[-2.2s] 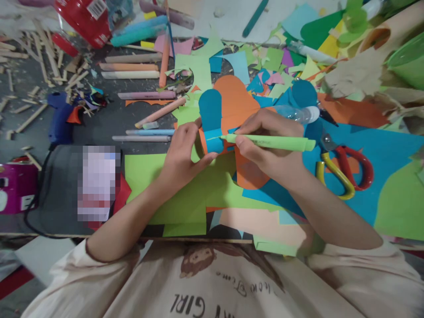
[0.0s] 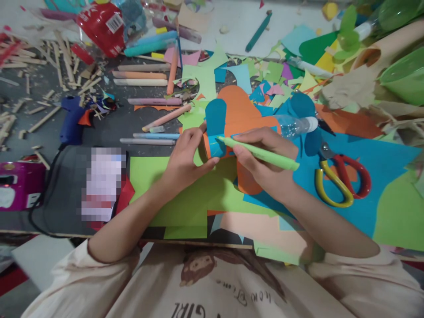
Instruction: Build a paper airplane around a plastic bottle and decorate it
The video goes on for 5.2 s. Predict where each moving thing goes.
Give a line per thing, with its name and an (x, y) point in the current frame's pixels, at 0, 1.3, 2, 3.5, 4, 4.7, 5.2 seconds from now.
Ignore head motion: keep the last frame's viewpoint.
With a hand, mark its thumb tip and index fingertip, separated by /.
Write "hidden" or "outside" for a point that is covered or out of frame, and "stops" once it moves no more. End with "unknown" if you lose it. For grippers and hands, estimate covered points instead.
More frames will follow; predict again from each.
light green marker: (258, 154) (253, 165) (256, 157) (260, 164) (250, 165) (266, 167) (257, 154)
right hand: (234, 148)/(232, 149) (224, 160)/(225, 169) (231, 152)/(229, 157) (231, 155)/(233, 162) (227, 158)/(224, 164) (233, 156)/(243, 168) (230, 150)/(231, 150)

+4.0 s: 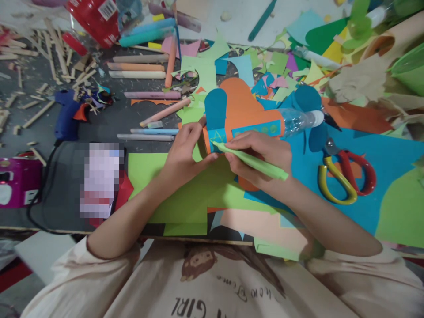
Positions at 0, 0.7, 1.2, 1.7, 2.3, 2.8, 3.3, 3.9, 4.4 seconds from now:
light green marker: (252, 162) (268, 164) (259, 150) (259, 151) (263, 152) (260, 150) (259, 149) (259, 159) (261, 159)
right hand: (227, 155)/(224, 161) (234, 152)/(244, 165) (231, 146)/(231, 147) (231, 146)/(233, 150) (233, 146)/(235, 151) (232, 146)/(233, 148) (233, 145)/(233, 147) (227, 153)/(230, 159) (228, 152)/(231, 158)

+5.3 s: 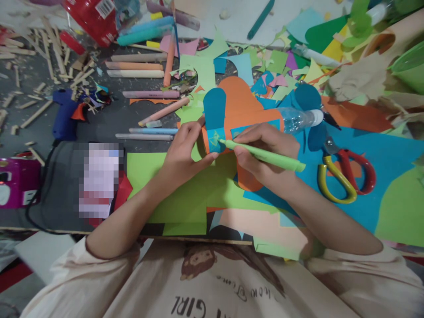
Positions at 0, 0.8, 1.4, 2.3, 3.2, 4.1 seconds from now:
light green marker: (262, 155) (264, 155) (266, 154) (267, 154) (251, 157) (253, 157)
right hand: (232, 149)/(234, 157) (233, 148)/(237, 156) (235, 148)/(238, 155) (237, 146)/(240, 154) (226, 154)/(224, 158) (228, 152)/(225, 155)

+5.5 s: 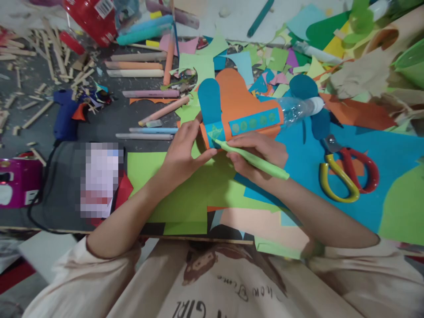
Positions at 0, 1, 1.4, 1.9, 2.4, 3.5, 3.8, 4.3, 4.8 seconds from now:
light green marker: (253, 160) (255, 157) (256, 157) (282, 143) (270, 148) (270, 147) (270, 147) (274, 148) (276, 147)
orange and blue paper bottle airplane: (256, 119) (256, 117) (255, 118) (256, 123) (260, 136) stops
right hand: (228, 154)/(225, 151) (228, 150)/(226, 151) (229, 151)/(227, 151) (242, 141)/(243, 142) (236, 145)/(237, 154) stops

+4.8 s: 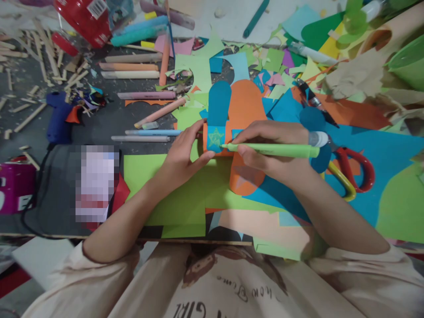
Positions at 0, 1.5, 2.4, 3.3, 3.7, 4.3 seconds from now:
light green marker: (272, 149) (270, 146) (268, 149) (326, 132) (288, 133) (281, 122)
orange and blue paper bottle airplane: (258, 138) (257, 137) (239, 108) (253, 101) (215, 146) (210, 138)
left hand: (217, 155)/(209, 123) (217, 155)/(209, 122) (214, 153)/(193, 111) (217, 171)/(220, 166) unknown
right hand: (233, 146)/(236, 157) (234, 143)/(234, 152) (241, 156)/(248, 128) (289, 135)/(321, 107) (261, 161)/(276, 120) (257, 124)/(264, 109)

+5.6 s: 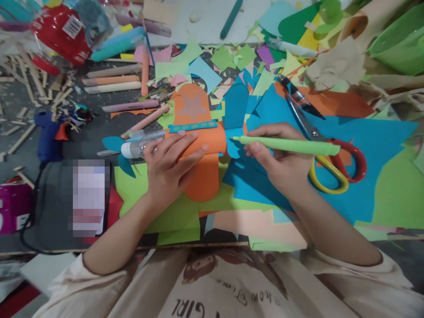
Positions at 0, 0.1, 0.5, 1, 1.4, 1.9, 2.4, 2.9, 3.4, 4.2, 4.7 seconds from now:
light green marker: (286, 145) (284, 147) (281, 146) (288, 145) (298, 140) (303, 138) (288, 162) (285, 160) (273, 162) (291, 161) (286, 163)
right hand: (247, 144)/(244, 141) (246, 145)/(243, 142) (244, 145)/(241, 144) (249, 140)/(247, 143) (255, 136)/(254, 141) (260, 135)/(259, 140) (262, 153)/(256, 148) (259, 151)/(251, 147) (247, 154)/(242, 151) (263, 149)/(256, 147) (259, 152)/(251, 149)

